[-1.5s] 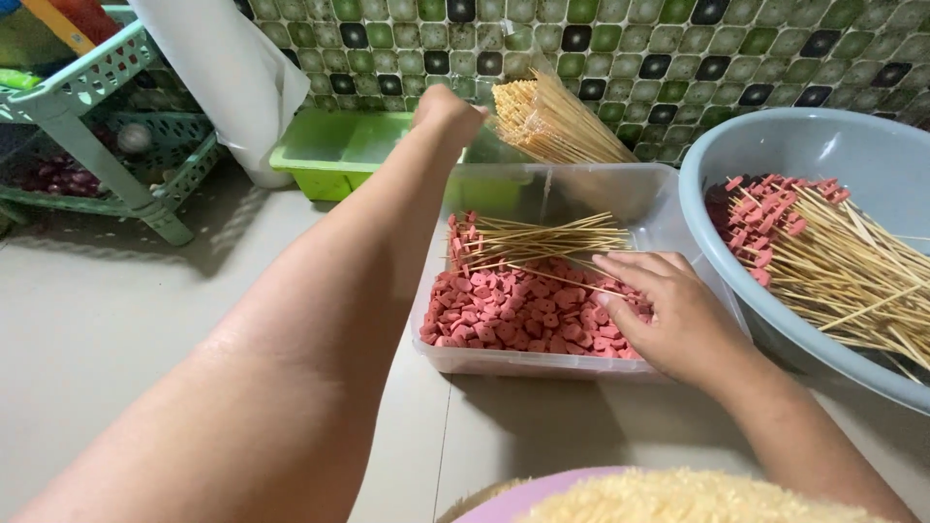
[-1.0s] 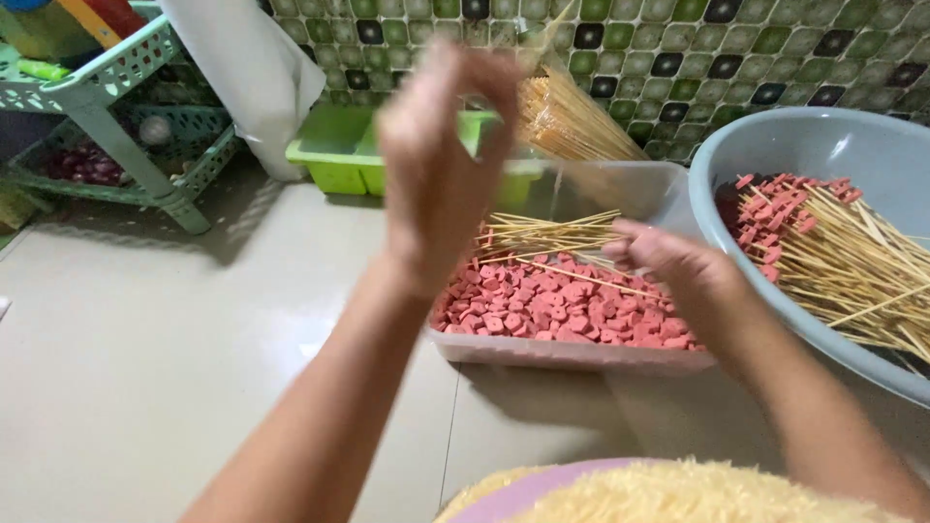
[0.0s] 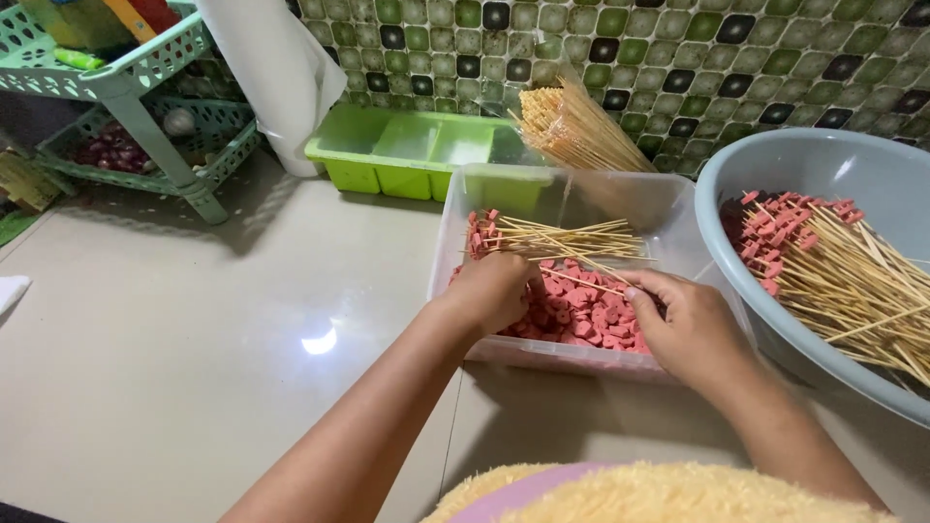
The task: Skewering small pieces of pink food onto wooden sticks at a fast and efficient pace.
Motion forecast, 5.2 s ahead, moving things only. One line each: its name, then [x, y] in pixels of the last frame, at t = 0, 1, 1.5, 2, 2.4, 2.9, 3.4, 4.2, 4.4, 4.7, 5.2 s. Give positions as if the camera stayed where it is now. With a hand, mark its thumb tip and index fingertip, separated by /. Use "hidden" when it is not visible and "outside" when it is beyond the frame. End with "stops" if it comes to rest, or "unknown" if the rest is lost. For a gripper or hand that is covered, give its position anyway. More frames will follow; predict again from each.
wooden skewer: [589, 261] [569, 260] [568, 263] [579, 260] hidden hidden hidden hidden hidden hidden hidden
wooden skewer: hidden hidden hidden hidden hidden hidden [496, 99] [472, 143] [474, 167] [495, 135] [528, 87]
left hand: [524, 300]/[530, 292] [524, 232]/[516, 211] [528, 244]/[523, 213] [535, 255]/[543, 235] [510, 222]/[507, 225] [493, 105]/[505, 116] [452, 52]/[458, 72] [417, 137]/[415, 145] [410, 152]/[411, 171] [442, 124]/[439, 133] [483, 117]/[482, 116]
right hand: [639, 299]/[620, 285] [637, 302]/[612, 285] [636, 304]/[611, 287] [635, 306]/[609, 288] [624, 302]/[619, 256] [612, 297]/[618, 255] [612, 300]/[615, 260] [592, 381]/[580, 338] [615, 398]/[599, 354] [619, 349]/[602, 313] [591, 271]/[571, 261]

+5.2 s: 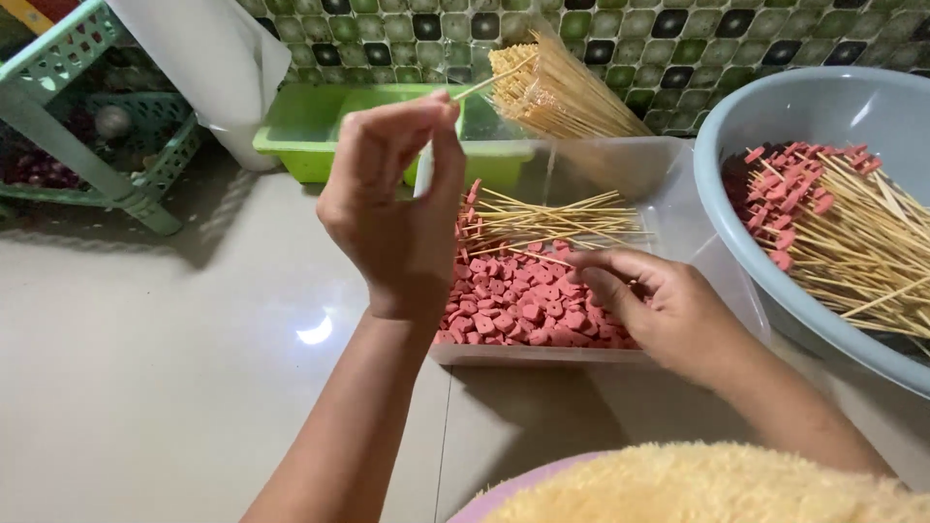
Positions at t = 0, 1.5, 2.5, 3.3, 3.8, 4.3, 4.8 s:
wooden skewer: [494, 77] [618, 228] [595, 234] [579, 249] [583, 250] [582, 250] hidden
left hand: [443, 117]/[439, 120] [547, 313]/[541, 294] [546, 238]/[543, 232] [517, 209]/[506, 188] [528, 212]/[531, 197] [547, 244]/[544, 203] [497, 190]/[482, 170]
right hand: [588, 279]/[565, 265] [639, 294]/[637, 265] [651, 287]/[623, 279] [642, 288]/[612, 285] [650, 287]/[616, 284] [644, 291]/[619, 284] [640, 288]/[635, 238]

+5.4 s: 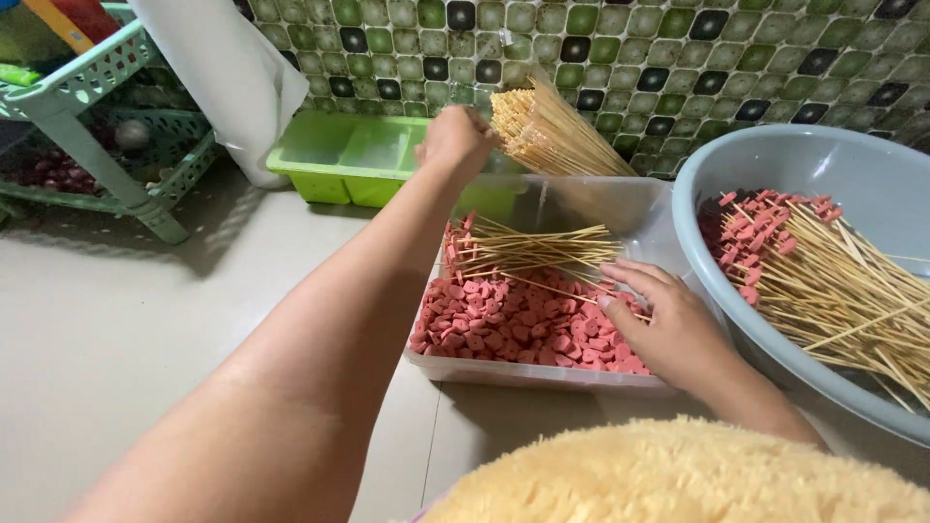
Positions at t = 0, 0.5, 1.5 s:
wooden skewer: hidden [488, 125] [558, 267]
left hand: [491, 138]/[493, 143] [456, 97]/[464, 110] [506, 211]/[512, 222]
right hand: [610, 308]/[599, 271] [603, 299]/[595, 278] [597, 317]/[583, 305]

